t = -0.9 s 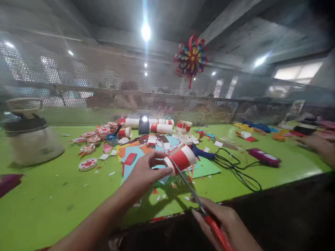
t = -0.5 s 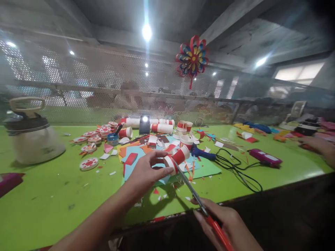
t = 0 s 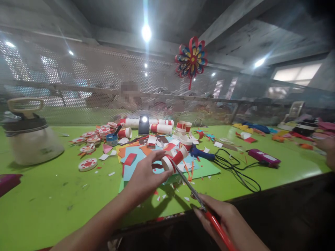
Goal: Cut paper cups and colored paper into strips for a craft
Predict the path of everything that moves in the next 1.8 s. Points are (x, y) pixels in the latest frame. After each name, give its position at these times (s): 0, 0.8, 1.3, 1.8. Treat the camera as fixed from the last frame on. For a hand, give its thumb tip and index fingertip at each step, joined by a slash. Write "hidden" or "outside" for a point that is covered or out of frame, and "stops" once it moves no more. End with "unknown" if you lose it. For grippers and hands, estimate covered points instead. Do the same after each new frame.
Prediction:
red-handled scissors: (202, 204) (203, 209) (205, 207) (200, 196)
red and white paper cup: (175, 158) (177, 162) (187, 169) (179, 165)
right hand: (196, 213)/(194, 217) (195, 210)/(190, 205) (196, 222)/(190, 217) (193, 199)/(186, 202)

